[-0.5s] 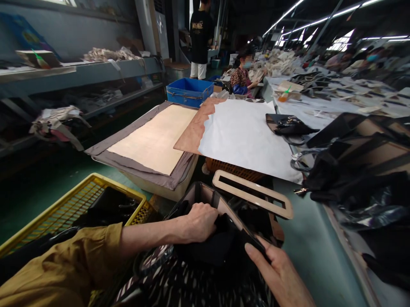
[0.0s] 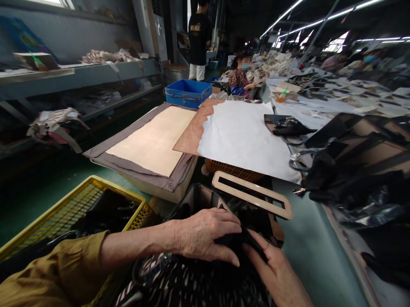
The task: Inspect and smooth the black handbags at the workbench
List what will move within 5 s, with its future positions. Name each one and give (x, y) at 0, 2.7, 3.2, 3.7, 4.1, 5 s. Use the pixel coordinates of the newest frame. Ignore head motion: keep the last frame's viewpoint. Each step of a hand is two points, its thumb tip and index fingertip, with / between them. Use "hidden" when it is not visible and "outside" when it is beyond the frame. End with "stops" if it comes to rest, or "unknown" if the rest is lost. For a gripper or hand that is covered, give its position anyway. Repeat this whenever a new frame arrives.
black handbag: (211, 243) (216, 250) (220, 248) (218, 253) (225, 249) (229, 257)
left hand: (239, 265)/(245, 237) (220, 204)/(215, 201) (221, 203)/(225, 205) (225, 214)/(229, 219) (219, 211)/(229, 208) (197, 219)/(217, 219)

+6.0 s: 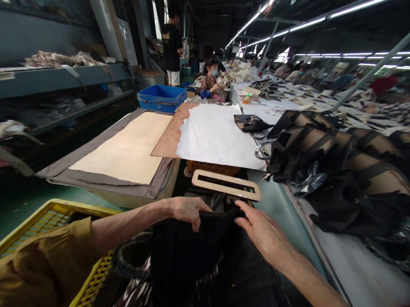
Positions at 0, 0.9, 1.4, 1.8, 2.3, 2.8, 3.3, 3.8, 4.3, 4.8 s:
black handbag: (205, 256) (200, 262) (200, 260) (195, 261) (197, 256) (193, 253) (194, 252) stops
left hand: (198, 233)/(210, 230) (198, 238)/(211, 232) (199, 239)/(211, 232) (205, 238)/(208, 232) (181, 244)/(197, 226) (184, 208)/(187, 217) (177, 210)/(183, 211) (173, 225)/(176, 225) (172, 225)/(179, 227) (177, 241)/(185, 235)
right hand: (241, 218)/(236, 205) (230, 220)/(224, 216) (222, 218)/(221, 224) (216, 219)/(214, 224) (214, 214)/(220, 225) (212, 213)/(219, 224) (213, 213)/(219, 225) (212, 213)/(221, 223) (210, 212)/(219, 222) (209, 209)/(217, 219)

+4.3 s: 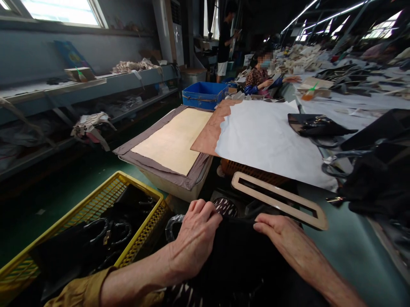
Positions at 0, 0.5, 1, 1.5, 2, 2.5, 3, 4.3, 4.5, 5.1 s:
left hand: (213, 224)/(219, 228) (218, 242)/(226, 239) (218, 229)/(223, 236) (217, 222)/(224, 217) (219, 218)/(222, 204) (222, 220)/(224, 219) (227, 224)/(228, 225) (224, 222)/(226, 223) (232, 230)/(228, 231) (228, 221)/(221, 227)
right hand: (255, 224)/(266, 239) (253, 220)/(262, 234) (253, 219)/(262, 233) (257, 223)/(266, 238) (258, 223)/(268, 238) (257, 223)/(269, 238) (248, 227)/(245, 233) (243, 224)/(253, 238) (243, 225)/(255, 236) (271, 238)/(263, 234)

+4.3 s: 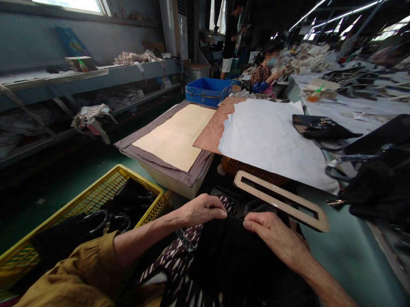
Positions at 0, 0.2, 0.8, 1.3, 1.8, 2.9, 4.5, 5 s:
black handbag: (237, 260) (238, 262) (244, 263) (241, 262) (242, 261) (234, 251) (265, 223) (258, 217)
left hand: (227, 219)/(228, 220) (235, 228)/(230, 228) (231, 219)/(223, 224) (246, 232)/(239, 223) (250, 223)/(240, 222) (257, 214)/(249, 215) (247, 200)/(243, 204) (247, 188)/(243, 193)
right hand: (245, 222)/(255, 236) (245, 222)/(257, 235) (272, 237)/(265, 232) (265, 229)/(265, 236) (280, 229)/(272, 231) (273, 237)/(273, 227) unknown

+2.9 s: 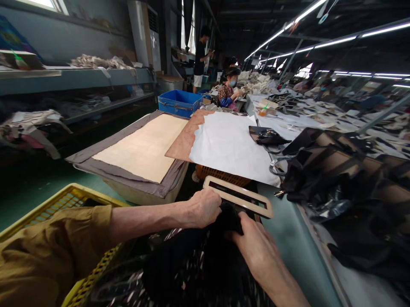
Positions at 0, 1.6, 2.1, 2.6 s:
black handbag: (202, 252) (225, 219) (220, 215) (210, 232)
left hand: (219, 213)/(214, 215) (210, 201)/(208, 206) (210, 191)/(208, 195) (207, 189)/(200, 193)

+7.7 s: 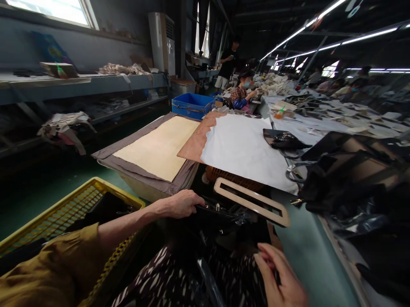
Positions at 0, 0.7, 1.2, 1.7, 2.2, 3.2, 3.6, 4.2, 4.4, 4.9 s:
black handbag: (215, 237) (204, 243) (210, 239) (210, 233) stops
left hand: (193, 211)/(201, 214) (191, 213)/(199, 218) (181, 211)/(199, 203) (191, 206)/(195, 206) (196, 210)/(197, 208) (192, 211)/(194, 212) (189, 207)/(195, 207) (201, 206)/(201, 207) stops
right hand: (258, 259)/(257, 247) (228, 245)/(225, 241) (237, 240)/(234, 237) (234, 234)/(232, 234) (233, 234)/(231, 236) (232, 227)/(230, 228) (235, 229)/(231, 231) (238, 230)/(235, 235) (239, 227)/(236, 227) (238, 224)/(235, 222)

